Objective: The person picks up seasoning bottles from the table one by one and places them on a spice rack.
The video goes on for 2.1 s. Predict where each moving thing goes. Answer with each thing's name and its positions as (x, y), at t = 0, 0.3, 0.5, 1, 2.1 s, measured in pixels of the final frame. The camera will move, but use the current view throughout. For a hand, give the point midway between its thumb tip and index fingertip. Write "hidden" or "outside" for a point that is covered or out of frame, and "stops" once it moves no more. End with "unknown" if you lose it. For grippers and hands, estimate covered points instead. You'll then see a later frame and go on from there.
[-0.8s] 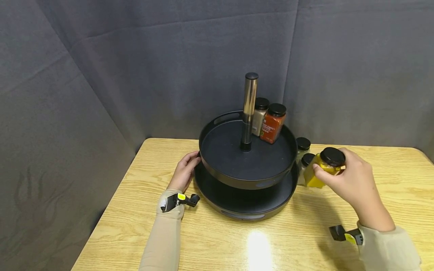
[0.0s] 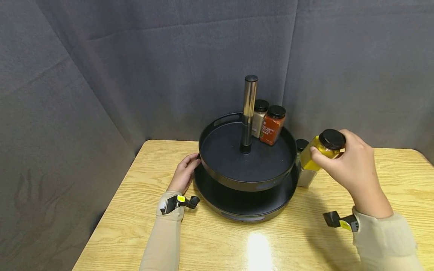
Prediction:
yellow spice jar with black lid: (322, 150) (319, 144) (315, 140) (299, 137) (288, 143)
right hand: (317, 148) (313, 141) (310, 137) (295, 134) (284, 139)

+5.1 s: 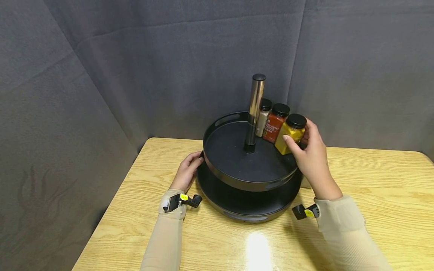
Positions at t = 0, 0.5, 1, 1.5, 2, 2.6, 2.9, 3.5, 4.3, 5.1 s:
gray-beige spice jar with black lid: (305, 183) (305, 183) (305, 183) (305, 183) (305, 183) (305, 183) (305, 183) (316, 172) (319, 172) (323, 172)
right hand: (289, 128) (290, 131) (294, 137) (305, 140) (313, 146) (310, 154) (304, 161) (303, 166) (302, 170) (303, 170)

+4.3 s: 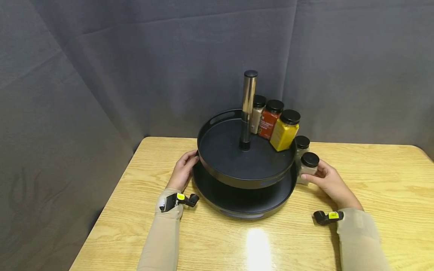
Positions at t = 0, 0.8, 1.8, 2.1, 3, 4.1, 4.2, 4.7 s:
gray-beige spice jar with black lid: (307, 169) (311, 169) (329, 153) (335, 146) (346, 136) hidden hidden hidden
right hand: (298, 167) (299, 166) (313, 152) (317, 145) (314, 134) (301, 135) (300, 135) (294, 138)

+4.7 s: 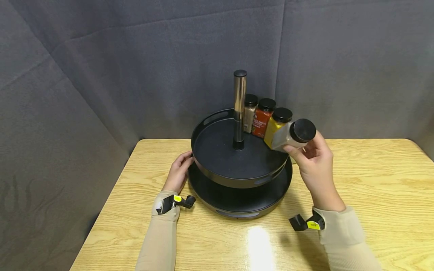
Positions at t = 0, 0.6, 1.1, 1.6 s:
gray-beige spice jar with black lid: (292, 136) (287, 139) (280, 145) (280, 144)
right hand: (286, 136) (282, 138) (277, 141) (276, 141)

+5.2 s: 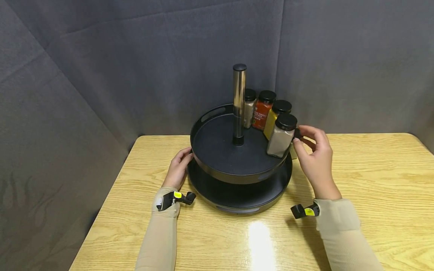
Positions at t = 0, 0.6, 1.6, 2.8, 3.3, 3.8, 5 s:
pale green spice jar with black lid: (294, 147) (294, 147) (297, 142) (296, 141) (297, 141) (298, 142) (309, 133)
right hand: (294, 133) (295, 136) (294, 141) (293, 142) (292, 142) (294, 143) (308, 131)

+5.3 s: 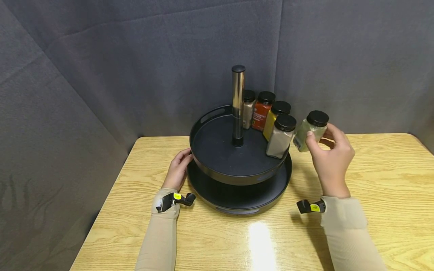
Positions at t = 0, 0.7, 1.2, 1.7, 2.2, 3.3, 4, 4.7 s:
pale green spice jar with black lid: (311, 131) (320, 129) (317, 131) (310, 133) (297, 137) (277, 139) (271, 144) (269, 148)
right hand: (311, 128) (323, 125) (322, 126) (314, 128) (301, 132) (280, 138) (274, 141) (272, 144)

